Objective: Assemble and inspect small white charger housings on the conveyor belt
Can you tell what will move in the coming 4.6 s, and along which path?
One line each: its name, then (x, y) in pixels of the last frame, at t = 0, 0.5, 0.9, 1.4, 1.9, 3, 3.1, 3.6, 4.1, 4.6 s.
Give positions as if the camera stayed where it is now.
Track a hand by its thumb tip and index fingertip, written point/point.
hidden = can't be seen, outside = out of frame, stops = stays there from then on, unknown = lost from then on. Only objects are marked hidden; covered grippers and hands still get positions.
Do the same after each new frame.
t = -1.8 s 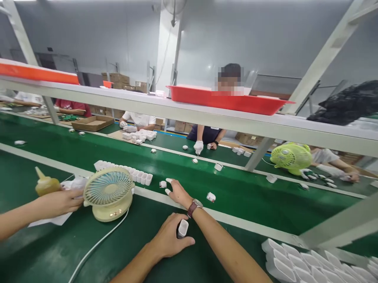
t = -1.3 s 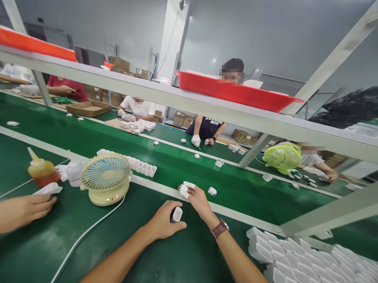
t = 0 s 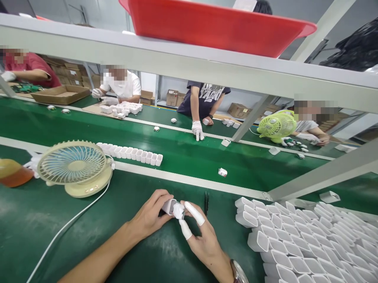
white charger housing: (169, 207) (170, 208) (169, 208) (173, 211) (175, 211) (178, 212) (179, 212) (178, 211) (178, 212) (172, 202)
left hand: (172, 211)/(174, 197) (173, 211)/(175, 198) (174, 212)/(175, 198) (173, 213)/(178, 201) (174, 216)/(175, 206) (177, 216)/(174, 210) (177, 216)/(174, 209) (175, 218)/(178, 210) (172, 218)/(180, 205) (171, 209)/(178, 198)
right hand: (186, 219)/(185, 201) (184, 220)/(184, 201) (184, 220)/(183, 201) (179, 223)/(181, 199) (182, 220)/(178, 203) (184, 219)/(179, 205) (185, 219)/(178, 206) (184, 219)/(177, 209) (186, 219)/(182, 207) (187, 216)/(183, 198)

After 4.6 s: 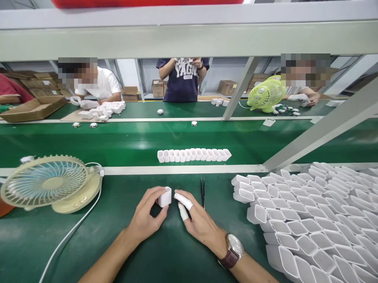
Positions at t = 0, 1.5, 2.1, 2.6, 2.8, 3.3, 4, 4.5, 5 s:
white charger housing: (165, 197) (155, 189) (155, 187) (156, 186) (155, 187) (151, 188) (159, 190) (160, 194) (168, 197)
left hand: (165, 203)/(169, 192) (160, 191)/(156, 182) (152, 184)/(155, 182) (151, 182)/(154, 181) (151, 183)/(154, 181) (152, 184)/(155, 182) (160, 196)/(162, 185) (161, 194)/(163, 191) (163, 190)/(163, 186)
right hand: (183, 207)/(174, 191) (180, 209)/(170, 194) (180, 212)/(169, 199) (180, 212)/(170, 198) (179, 212)/(169, 201) (175, 216)/(169, 214) (178, 215)/(170, 213) (169, 226)/(163, 219) (163, 240)/(158, 230)

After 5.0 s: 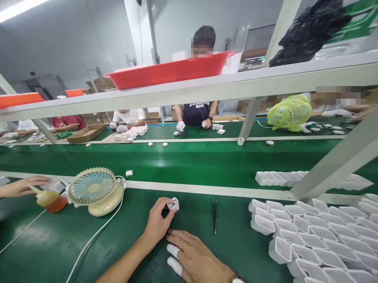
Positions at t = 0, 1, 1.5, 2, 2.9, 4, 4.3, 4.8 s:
white charger housing: (173, 204) (193, 178) stops
white charger housing: hidden (284, 251) (230, 223) (174, 205) stops
left hand: (173, 206)/(174, 202) (272, 270)/(285, 270) (228, 230)/(230, 232) (173, 209)/(174, 210) (176, 216)/(173, 193) (167, 207)/(167, 195) (168, 207)/(168, 197) (163, 206)/(168, 206)

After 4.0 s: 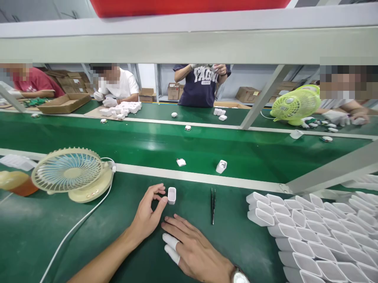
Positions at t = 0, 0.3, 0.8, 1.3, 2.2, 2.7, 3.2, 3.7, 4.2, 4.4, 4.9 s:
left hand: (165, 197)/(164, 184) (165, 197)/(165, 185) (160, 196)/(165, 195) (163, 198)/(166, 188) (166, 200)/(168, 188) (168, 202)/(165, 184) (167, 201)/(163, 183) (164, 196)/(163, 183) (161, 194)/(164, 184) stops
right hand: (168, 247)/(165, 238) (169, 244)/(165, 239) (167, 244)/(162, 234) (167, 245)/(163, 234) (178, 238)/(160, 228) (178, 234)/(159, 219) unknown

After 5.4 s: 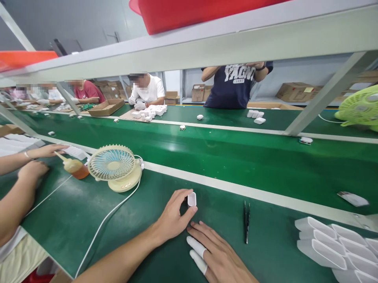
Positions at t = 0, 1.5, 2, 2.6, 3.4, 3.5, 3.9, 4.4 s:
right hand: (201, 249)/(186, 233) (196, 251)/(189, 240) (197, 250)/(188, 236) (195, 252)/(189, 236) (192, 257)/(190, 240) (191, 260)/(190, 241) (193, 256)/(190, 237) (194, 253)/(190, 235)

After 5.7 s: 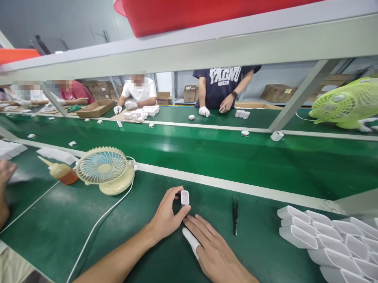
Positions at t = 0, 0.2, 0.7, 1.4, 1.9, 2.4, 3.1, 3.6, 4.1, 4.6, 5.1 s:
black tweezers: (236, 214) (236, 214) (236, 214) (233, 198) (202, 207) (194, 214) (194, 218) (196, 216) stops
left hand: (186, 204)/(184, 186) (187, 204)/(185, 186) (186, 203)/(183, 186) (186, 206)/(186, 188) (188, 209)/(188, 192) (185, 211)/(193, 211) (183, 209)/(188, 213) (185, 212)/(190, 215) (181, 206)/(187, 203) (180, 205)/(185, 206) (187, 211)/(190, 215)
right hand: (198, 239)/(183, 225) (204, 237)/(185, 224) (202, 234)/(190, 225) (234, 212)/(220, 197) (218, 223)/(203, 208) (210, 233)/(193, 215) (212, 233)/(195, 219) (214, 232)/(198, 218) (213, 232)/(201, 218) (214, 232)/(203, 217) (214, 231)/(200, 215)

